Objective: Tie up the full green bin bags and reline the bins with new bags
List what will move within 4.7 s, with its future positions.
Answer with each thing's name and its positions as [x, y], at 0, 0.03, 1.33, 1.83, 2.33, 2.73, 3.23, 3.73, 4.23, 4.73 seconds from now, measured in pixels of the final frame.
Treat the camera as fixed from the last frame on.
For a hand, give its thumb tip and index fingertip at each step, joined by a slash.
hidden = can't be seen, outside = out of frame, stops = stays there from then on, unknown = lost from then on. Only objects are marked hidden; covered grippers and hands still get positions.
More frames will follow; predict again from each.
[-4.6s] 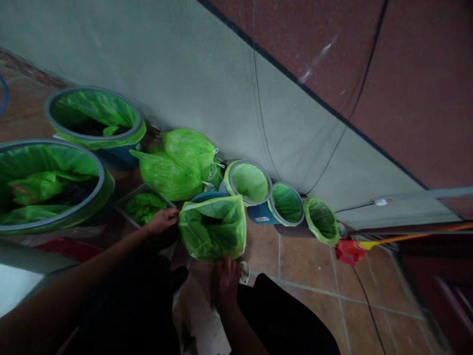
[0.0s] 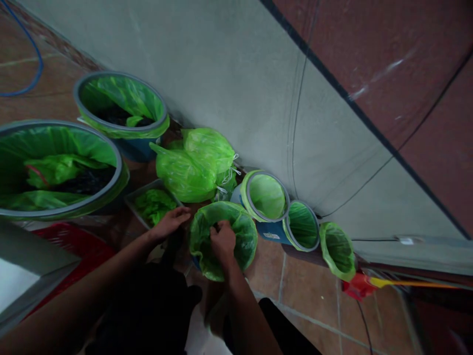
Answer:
green plastic bin bag: [223, 240] [223, 240] [219, 245] [220, 234] [223, 248] [222, 249] [225, 251] [220, 249] [223, 252] [221, 253]
dark blue round bin: [220, 246] [220, 246] [217, 248] [220, 237] [224, 251] [222, 252] [225, 254] [220, 252] [223, 254] [221, 256]
left hand: [194, 217]/[194, 213] [195, 215]/[195, 212] [229, 208]/[232, 205] [218, 204]/[216, 203] [209, 219]/[199, 221] [217, 214]/[217, 213] [225, 221]/[221, 216] [222, 213]/[222, 212] [205, 229]/[197, 222] [223, 215]/[223, 214]
right hand: [210, 230]/[214, 226] [210, 227]/[217, 221] [242, 212]/[239, 206] unknown

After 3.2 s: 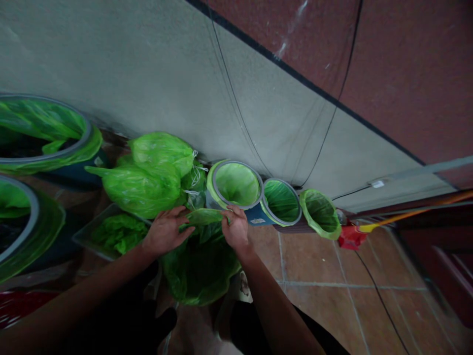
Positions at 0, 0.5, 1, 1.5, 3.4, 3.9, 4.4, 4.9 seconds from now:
green plastic bin bag: [200, 258] [198, 257] [200, 259] [197, 262] [192, 253] [190, 254] stops
dark blue round bin: [200, 261] [198, 260] [200, 262] [197, 265] [192, 256] [190, 256] stops
left hand: [192, 227]/[189, 223] [191, 219]/[193, 217] [173, 243]/[165, 238] [190, 221]/[191, 220] [169, 229]/[155, 214] [198, 202]/[202, 201] [198, 199]/[199, 197] [199, 212]/[201, 212]
right hand: [224, 217]/[218, 214] [212, 217]/[210, 212] [227, 221]/[230, 214] [222, 221]/[218, 221] [233, 219]/[233, 214] [220, 212]/[216, 214] [229, 213]/[225, 211] [223, 231]/[222, 223]

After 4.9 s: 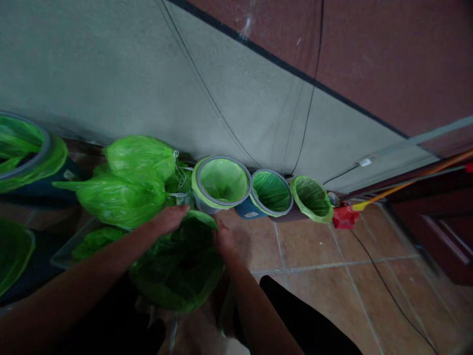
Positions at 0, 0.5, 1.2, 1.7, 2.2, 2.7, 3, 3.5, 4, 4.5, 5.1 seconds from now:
green plastic bin bag: [180, 262] [191, 264] [193, 269] [196, 267] [193, 269] [189, 255] [194, 258] [193, 260] stops
dark blue round bin: [180, 265] [191, 268] [193, 272] [196, 270] [193, 272] [190, 258] [194, 261] [193, 263] [192, 265] stops
left hand: [186, 216]/[189, 215] [161, 240]/[158, 237] [199, 222]/[201, 222] [201, 219]/[202, 210] [201, 221]/[201, 223] [169, 222]/[167, 221] [168, 235]/[155, 224] [200, 214]/[199, 215] [189, 222]/[194, 207] [205, 214]/[204, 214] [162, 239]/[151, 236]
right hand: [214, 231]/[212, 223] [228, 219]/[229, 213] [222, 232]/[217, 232] [222, 220]/[218, 218] [212, 224]/[208, 217] [228, 225]/[229, 218] [227, 216]/[224, 212] [218, 221]/[216, 216] [218, 234]/[226, 220] [212, 216]/[211, 214] [230, 220]/[229, 215]

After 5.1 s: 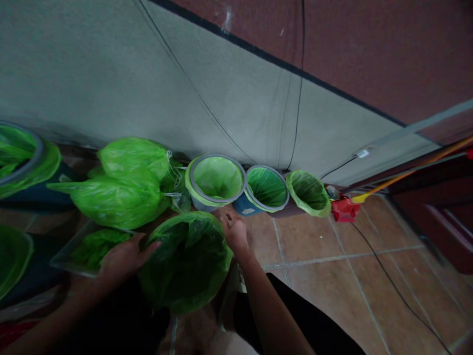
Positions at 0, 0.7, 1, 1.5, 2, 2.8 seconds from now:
green plastic bin bag: [186, 261] [184, 265] [185, 263] [182, 254] [189, 250] [190, 250]
dark blue round bin: [186, 264] [184, 268] [185, 265] [182, 257] [189, 253] [190, 253]
left hand: [156, 239]/[146, 237] [187, 220]/[190, 216] [189, 224]/[190, 204] [168, 219]/[165, 220] [186, 212]/[183, 200] [196, 208]/[196, 211]
right hand: [223, 218]/[222, 213] [213, 229]/[212, 223] [220, 227]/[229, 217] [221, 246]/[226, 238] [221, 221]/[228, 212] [230, 216]/[227, 219]

